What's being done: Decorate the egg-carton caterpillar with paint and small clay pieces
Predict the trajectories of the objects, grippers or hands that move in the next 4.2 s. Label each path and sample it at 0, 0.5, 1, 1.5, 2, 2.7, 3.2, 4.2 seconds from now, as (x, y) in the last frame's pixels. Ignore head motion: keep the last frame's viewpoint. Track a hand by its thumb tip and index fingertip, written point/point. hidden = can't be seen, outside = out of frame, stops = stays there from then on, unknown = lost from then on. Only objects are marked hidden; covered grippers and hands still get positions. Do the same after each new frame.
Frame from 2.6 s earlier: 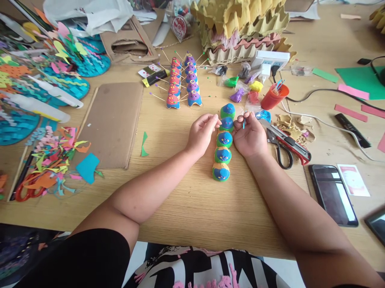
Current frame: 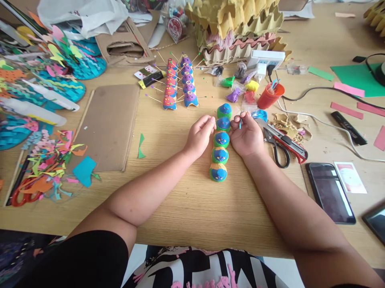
left hand: (215, 115)/(213, 129) (223, 122)/(218, 129) (224, 126)/(219, 127) (222, 123)/(219, 129) (224, 123)/(219, 129) (223, 123)/(218, 128) (223, 126)/(217, 124) (221, 122)/(217, 123)

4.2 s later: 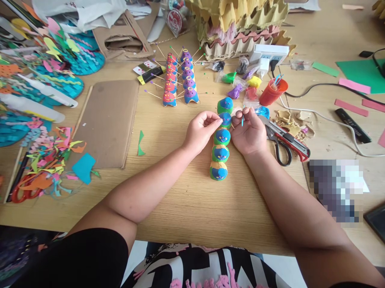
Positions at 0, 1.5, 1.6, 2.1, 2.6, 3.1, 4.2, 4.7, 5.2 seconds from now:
thin blue sculpting tool: (242, 120) (230, 120) (230, 120) (229, 119) (230, 118) (230, 119) (242, 122) stops
left hand: (222, 119)/(218, 120) (228, 123)/(228, 116) (227, 123)/(227, 116) (226, 120)/(226, 117) (226, 120)/(224, 116) (224, 118)/(222, 119) (216, 109)/(215, 112) stops
right hand: (252, 100)/(247, 113) (234, 112)/(228, 122) (233, 113)/(228, 124) (228, 115)/(226, 124) (229, 115)/(227, 123) (227, 115)/(228, 123) (251, 101)/(245, 114) stops

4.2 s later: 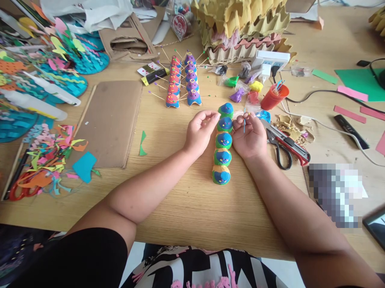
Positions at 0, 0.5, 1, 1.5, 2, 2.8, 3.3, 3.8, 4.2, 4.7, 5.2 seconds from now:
left hand: (219, 112)/(218, 115) (218, 110)/(219, 118) (219, 110)/(220, 116) (224, 116)/(220, 118) (227, 122)/(224, 121) (227, 126)/(225, 123) (226, 123)/(222, 120) (218, 110)/(214, 111) (223, 117)/(219, 115) (222, 112)/(218, 115) (226, 115)/(219, 119)

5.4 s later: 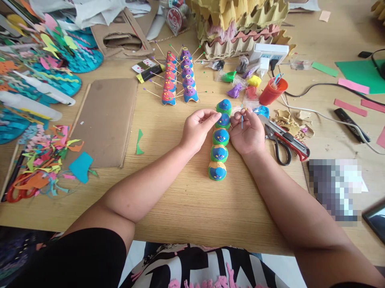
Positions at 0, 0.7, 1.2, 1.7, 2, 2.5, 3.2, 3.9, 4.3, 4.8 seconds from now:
left hand: (224, 111)/(217, 115) (216, 104)/(214, 111) (213, 99)/(213, 112) (210, 96)/(213, 110) (217, 105)/(215, 108) (216, 104)/(215, 109) (217, 107)/(218, 108) (212, 105)/(225, 116) (221, 112)/(224, 113) (223, 120)/(224, 116)

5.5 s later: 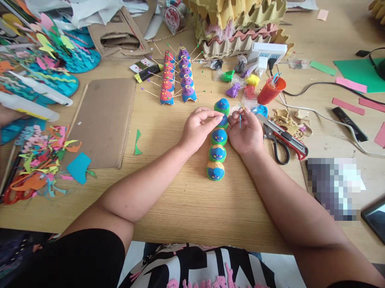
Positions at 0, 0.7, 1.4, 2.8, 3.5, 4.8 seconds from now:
blue and green egg-carton caterpillar: (218, 138) (218, 138) (218, 138) (230, 134) (229, 134) (213, 127)
thin blue sculpting tool: (239, 119) (239, 119) (238, 119) (250, 117) (250, 117) (233, 123)
left hand: (222, 116)/(222, 115) (223, 122)/(225, 120) (221, 123)/(221, 118) (223, 123)/(217, 126) (222, 123)/(217, 126) (208, 97)/(217, 113)
right hand: (249, 99)/(243, 113) (246, 98)/(241, 112) (247, 98)/(240, 113) (262, 97)/(254, 108) (264, 96)/(253, 108) (232, 107)/(233, 113)

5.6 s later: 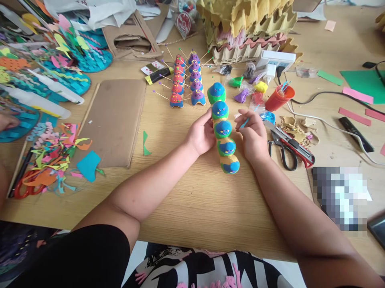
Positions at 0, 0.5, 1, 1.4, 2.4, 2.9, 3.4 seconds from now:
blue and green egg-carton caterpillar: (223, 130) (226, 134) (229, 134) (232, 134) (233, 135) (230, 135) (221, 136)
thin blue sculpting tool: (244, 123) (262, 117) (253, 121) stops
right hand: (236, 125)/(238, 115) (269, 110)/(252, 115) (243, 118)/(244, 121) (241, 119)/(245, 122) (243, 117)/(244, 121) (243, 117)/(244, 123) (251, 110)/(250, 120)

